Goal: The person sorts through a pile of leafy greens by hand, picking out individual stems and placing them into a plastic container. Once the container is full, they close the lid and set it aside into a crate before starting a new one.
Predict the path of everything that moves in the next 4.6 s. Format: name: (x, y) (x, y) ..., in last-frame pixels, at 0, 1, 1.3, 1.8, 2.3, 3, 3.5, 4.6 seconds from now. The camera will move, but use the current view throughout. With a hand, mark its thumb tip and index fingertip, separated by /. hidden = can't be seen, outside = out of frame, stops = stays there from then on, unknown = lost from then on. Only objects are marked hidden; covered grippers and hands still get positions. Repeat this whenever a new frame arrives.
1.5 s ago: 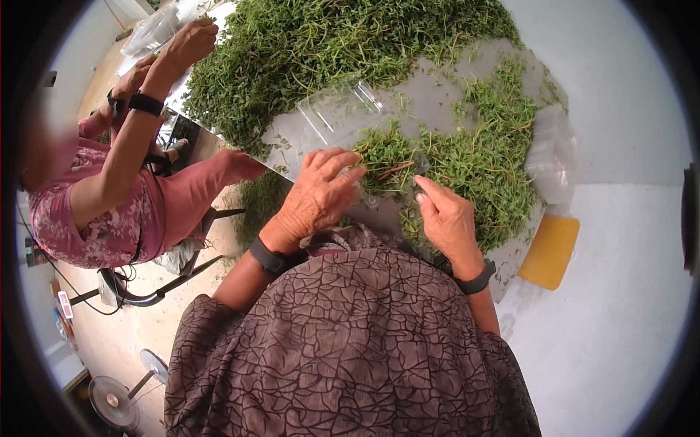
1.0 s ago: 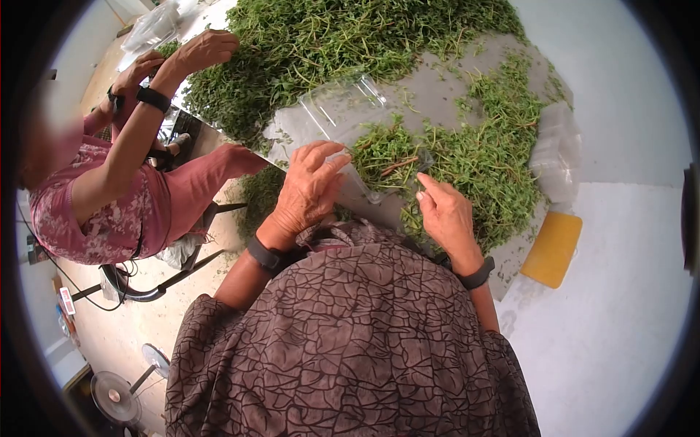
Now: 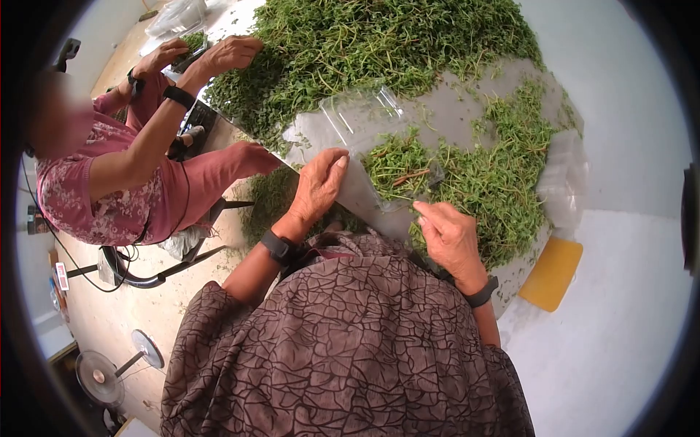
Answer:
left hand: (341, 161)/(345, 157) (347, 177)/(351, 157) (387, 199)/(391, 167) (387, 186)/(394, 160) (401, 178)/(410, 149) (406, 174)/(417, 147) (410, 186)/(420, 154) (408, 187)/(413, 177)
right hand: (424, 220)/(421, 198) (426, 186)/(427, 161) (409, 158)/(417, 133) (412, 164)/(414, 147) (414, 155)/(412, 127) (447, 196)/(459, 164) (422, 206)/(427, 196) (415, 197)/(417, 184)

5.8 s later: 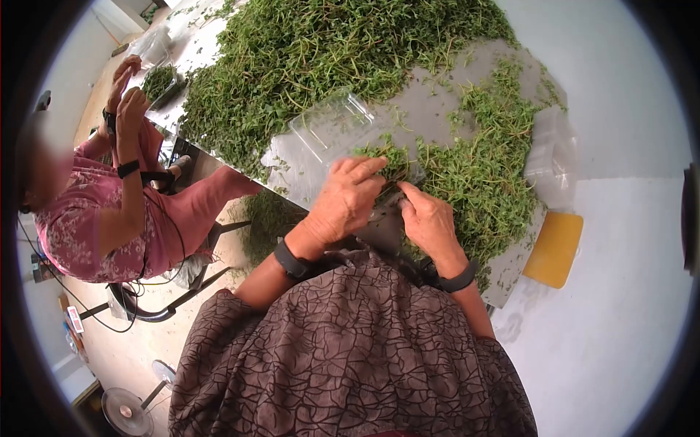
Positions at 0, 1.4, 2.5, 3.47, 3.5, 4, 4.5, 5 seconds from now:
clear plastic clamshell container: (363, 151) (380, 167) (373, 185) (373, 205) (374, 204) (366, 219) (376, 232) (393, 242)
left hand: (370, 191)/(381, 181) (353, 194)/(342, 164) (340, 156)/(332, 149) (361, 156)/(353, 156) (363, 155)/(354, 155) (353, 171)/(347, 179) (346, 182)/(341, 188) (365, 187)/(362, 192)
right hand: (404, 203)/(403, 184) (403, 185)/(403, 176) (409, 187)/(404, 192) (414, 193)/(410, 203) (415, 193)/(411, 203) (411, 201)/(407, 211) (430, 218)/(431, 227) (446, 233)/(447, 244)

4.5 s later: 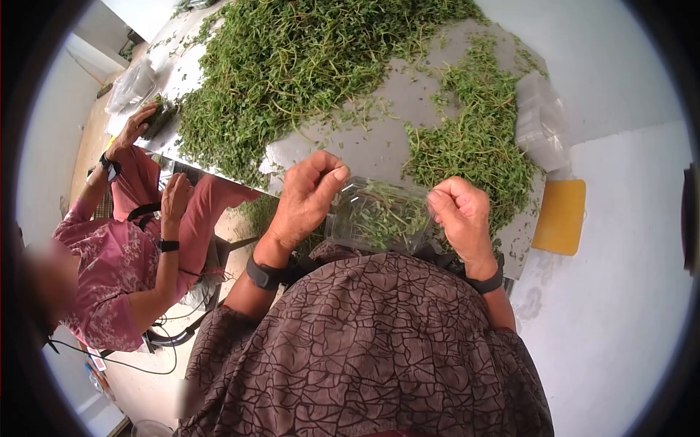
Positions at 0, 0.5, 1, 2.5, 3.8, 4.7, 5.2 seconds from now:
clear plastic clamshell container: (381, 216) (400, 223) (479, 236) (489, 297) hidden hidden hidden
small pile of leafy greens: (472, 144) (472, 144) (472, 144) (472, 144) (481, 151) (461, 94) (471, 101)
left hand: (343, 172)/(340, 180) (362, 174)/(361, 179) (370, 164)/(370, 168) (388, 189)/(387, 191) (448, 219)/(480, 214) (424, 229)/(450, 202) (418, 239)/(455, 220)
right hand: (429, 194)/(433, 203) (447, 206)/(451, 216) (520, 254)/(513, 258) (480, 296)/(476, 296) (474, 216)/(507, 198) (481, 165)/(496, 150) (514, 241)/(526, 223)

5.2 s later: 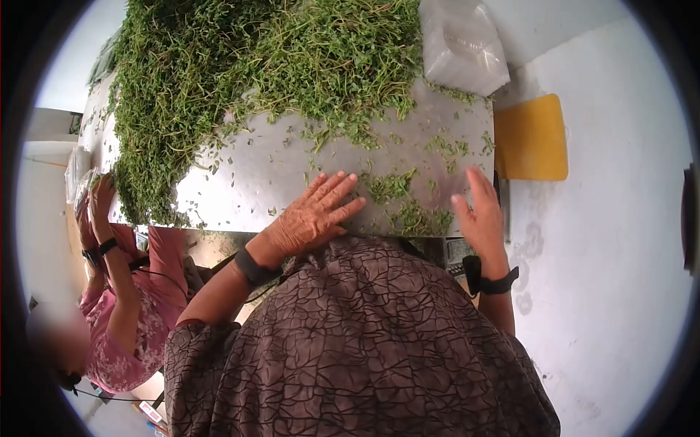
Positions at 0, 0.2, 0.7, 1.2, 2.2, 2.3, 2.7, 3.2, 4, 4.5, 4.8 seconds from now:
small pile of leafy greens: (339, 60) (339, 60) (339, 60) (339, 60) (334, 45) (336, 40) (331, 38) (336, 37) (380, 115) (384, 120) (387, 126)
left hand: (335, 227)/(363, 196) (333, 220)/(354, 183) (322, 190)/(327, 158) (369, 138)/(379, 101) (230, 72)/(227, 48) (260, 67)/(261, 45) (393, 138)/(397, 107) (307, 54)/(278, 27) (313, 158)/(307, 125) (362, 146)/(361, 109) (352, 124)/(358, 96)
right hand: (458, 197)/(469, 169) (441, 217)/(452, 185) (442, 207)/(442, 188) (430, 191)/(433, 173) (431, 174)/(429, 154) (431, 170)/(428, 150) stops

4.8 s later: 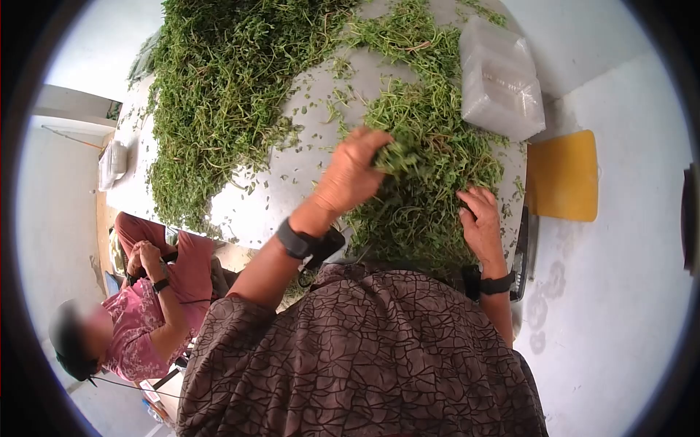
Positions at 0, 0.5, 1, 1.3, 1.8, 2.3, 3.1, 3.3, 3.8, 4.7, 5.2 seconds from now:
small pile of leafy greens: (421, 169) (418, 172) (421, 168) (414, 171) (408, 165) (411, 158) (411, 158) (411, 158) (411, 158) (368, 145) (346, 137)
left hand: (387, 166)/(394, 140) (377, 139)/(379, 74) (422, 161)/(444, 140) (369, 134)/(385, 111) (362, 218)/(398, 206) (317, 111)/(306, 59) (329, 223)/(321, 197) (315, 213)/(307, 195) (301, 202)/(299, 198) stops
right hand: (463, 212)/(459, 193) (462, 213)/(458, 193) (464, 212)/(460, 194) (463, 213)/(459, 193) (462, 211)/(458, 192) (462, 211)/(458, 191) (479, 174)/(490, 163) (476, 160)/(476, 161) (457, 149)/(464, 147) (376, 71)/(385, 57) (365, 163)/(360, 143)

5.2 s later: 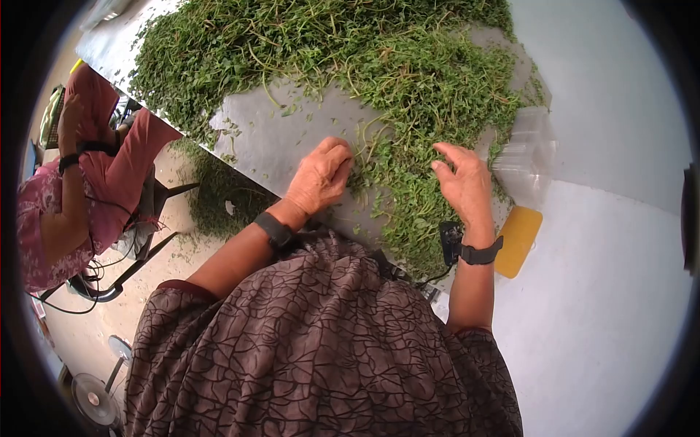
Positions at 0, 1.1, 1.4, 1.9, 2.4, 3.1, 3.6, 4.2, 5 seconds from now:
small pile of leafy greens: (432, 131) (429, 146) (434, 158) (445, 150) (446, 137) (445, 136) (440, 136) (443, 151) (443, 151)
right hand: (437, 164)/(440, 144) (392, 195)/(399, 175) (387, 234)/(393, 219) (402, 293)/(404, 292) (431, 232)/(462, 209) (416, 236)/(440, 218) (406, 201)/(426, 182) (455, 191)/(474, 177) (442, 209)/(445, 212)

